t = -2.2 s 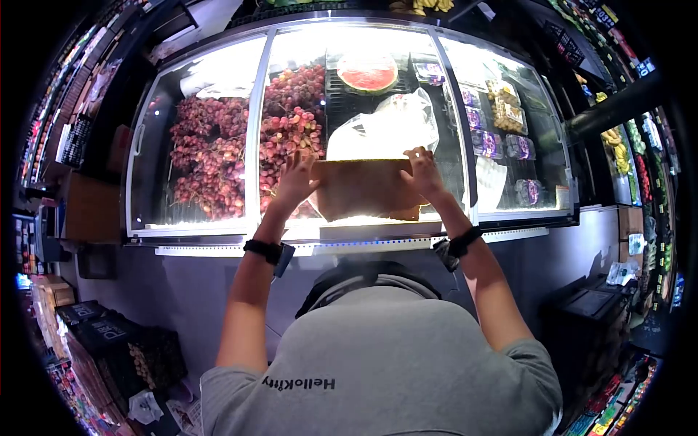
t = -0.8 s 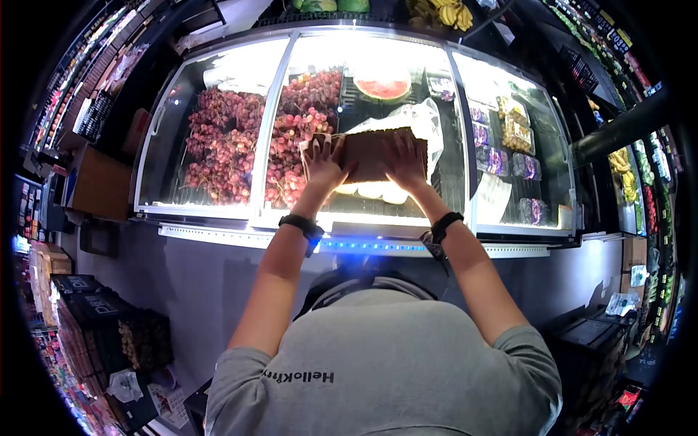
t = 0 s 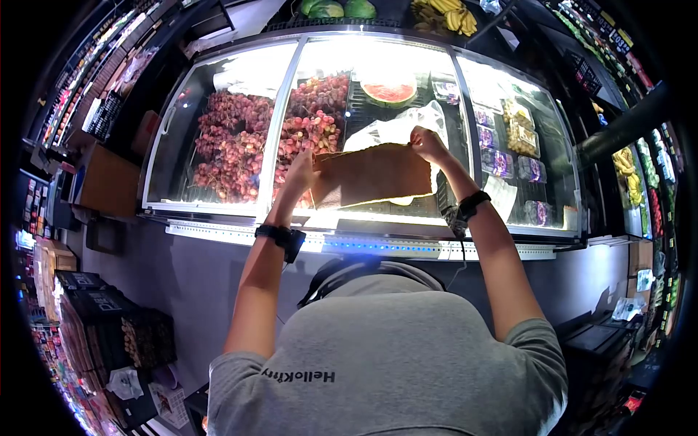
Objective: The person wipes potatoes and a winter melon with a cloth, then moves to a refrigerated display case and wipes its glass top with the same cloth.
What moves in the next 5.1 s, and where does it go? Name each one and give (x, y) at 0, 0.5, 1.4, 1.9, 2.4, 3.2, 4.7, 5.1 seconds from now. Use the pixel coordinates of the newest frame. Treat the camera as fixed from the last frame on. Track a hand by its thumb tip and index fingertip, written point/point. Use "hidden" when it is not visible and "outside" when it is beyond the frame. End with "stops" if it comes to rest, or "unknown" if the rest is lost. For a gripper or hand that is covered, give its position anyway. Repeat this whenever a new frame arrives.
brown cloth: (369, 177) (372, 180) (373, 119) (382, 190) (383, 185) (383, 179) (381, 162) (381, 154)
left hand: (318, 166)/(312, 155) (311, 188)/(309, 181) (307, 141)/(310, 136) (319, 202)/(319, 198) (329, 157)/(325, 151) (326, 148)/(319, 145) (377, 167)/(375, 145) (381, 162)/(378, 135)
right hand: (412, 142)/(411, 139) (425, 190)/(423, 187) (451, 149)/(447, 143) (446, 220)/(444, 214) (440, 169)/(443, 168) (441, 158)/(444, 161) (389, 166)/(391, 142) (387, 167)/(388, 141)

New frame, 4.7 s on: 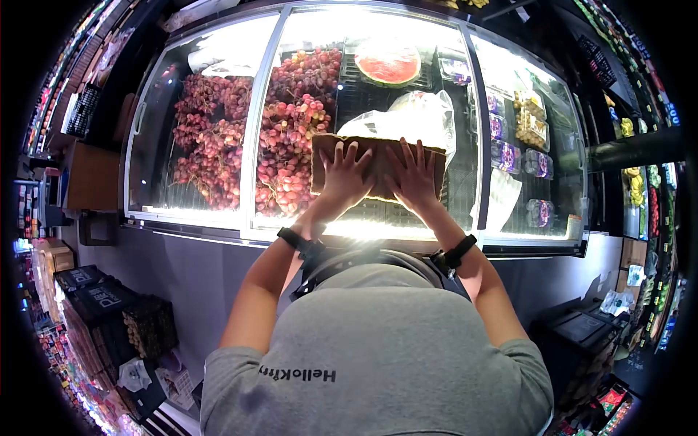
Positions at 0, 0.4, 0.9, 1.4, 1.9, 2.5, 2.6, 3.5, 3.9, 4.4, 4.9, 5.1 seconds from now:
brown cloth: (377, 169) (377, 160) (366, 77) (362, 21) (363, 31) (354, 118) (347, 133) (374, 104) (448, 185) (334, 176) (293, 158) (305, 128)
left hand: (373, 175)/(371, 147) (378, 170)/(374, 136) (366, 86)/(357, 59) (362, 27)/(357, 11) (365, 32)/(358, 20) (339, 114)/(337, 95) (331, 131)/(330, 110) (372, 108)/(365, 80) (454, 183)/(461, 157) (332, 180)/(318, 151) (294, 165)/(277, 140) (306, 135)/(294, 110)
right hand: (387, 174)/(390, 146) (384, 174)/(387, 142) (377, 79)/(381, 56) (367, 27)/(364, 18) (362, 32)/(365, 18) (365, 126)/(371, 99) (359, 143)/(365, 113) (375, 111)/(378, 93) (441, 187)/(461, 168) (335, 187)/(334, 159) (294, 162)/(291, 139) (306, 133)/(306, 109)

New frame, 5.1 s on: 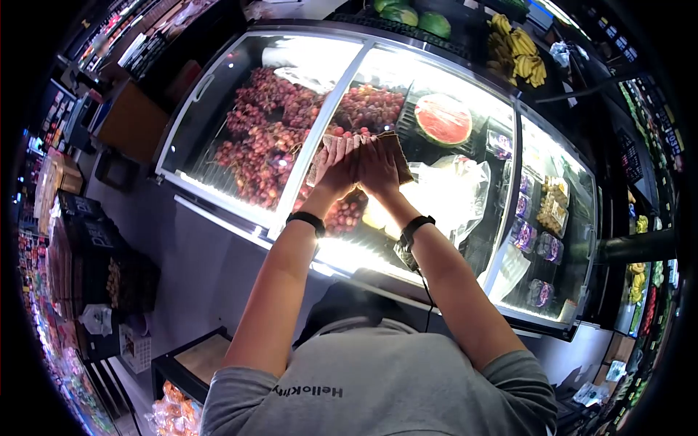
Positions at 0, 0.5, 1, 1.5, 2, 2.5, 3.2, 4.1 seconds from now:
brown cloth: (360, 159) (473, 183) (491, 223) (436, 229) (361, 166) (377, 130) (494, 183) (380, 194)
left hand: (360, 165)/(356, 139) (470, 185)/(479, 163) (491, 227)/(505, 206) (431, 234)/(449, 212) (353, 167)/(356, 141) (378, 128)/(378, 106) (495, 180)/(502, 161) (380, 199)/(375, 168)
right hand: (360, 163)/(365, 142) (471, 182)/(484, 166) (491, 226)/(509, 213) (441, 237)/(461, 223) (367, 167)/(377, 144) (381, 126)/(388, 108) (497, 181)/(506, 165) (388, 194)/(399, 174)

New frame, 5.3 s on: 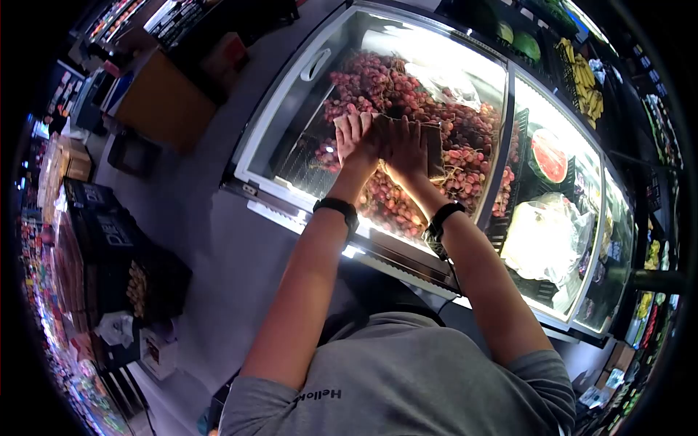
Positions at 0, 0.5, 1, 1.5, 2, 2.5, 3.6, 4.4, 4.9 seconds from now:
brown cloth: (389, 145) (385, 95) (378, 114) (332, 152) (317, 167) (383, 177) (341, 91) (341, 151) (405, 166)
left hand: (380, 135)/(367, 109) (377, 85)/(373, 66) (369, 105)/(363, 78) (310, 144)/(316, 117) (304, 179)/(317, 153) (378, 180)/(395, 154) (329, 100)/(329, 79) (327, 166)/(333, 138) (392, 174)/(406, 150)
right hand: (388, 146)/(394, 121) (384, 90)/(392, 72) (377, 111)/(393, 93) (334, 160)/(356, 138) unknown

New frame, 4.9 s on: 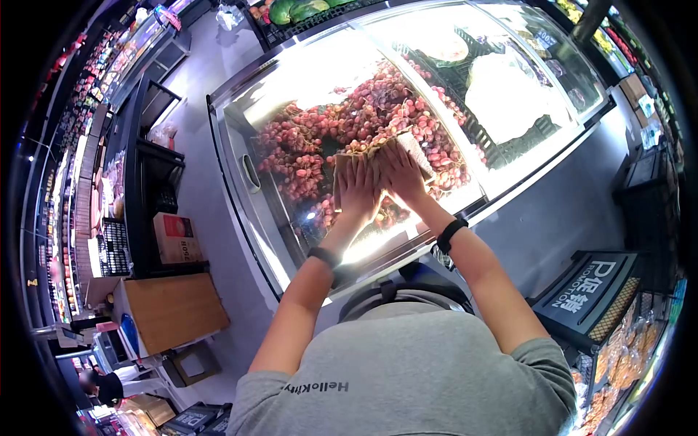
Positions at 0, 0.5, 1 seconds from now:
brown cloth: (381, 169) (372, 128) (365, 134)
left hand: (379, 183)/(370, 159) (371, 135)/(360, 115) (365, 138)/(355, 119)
right hand: (382, 174)/(380, 152) (374, 125)/(371, 107) (369, 129)/(365, 111)

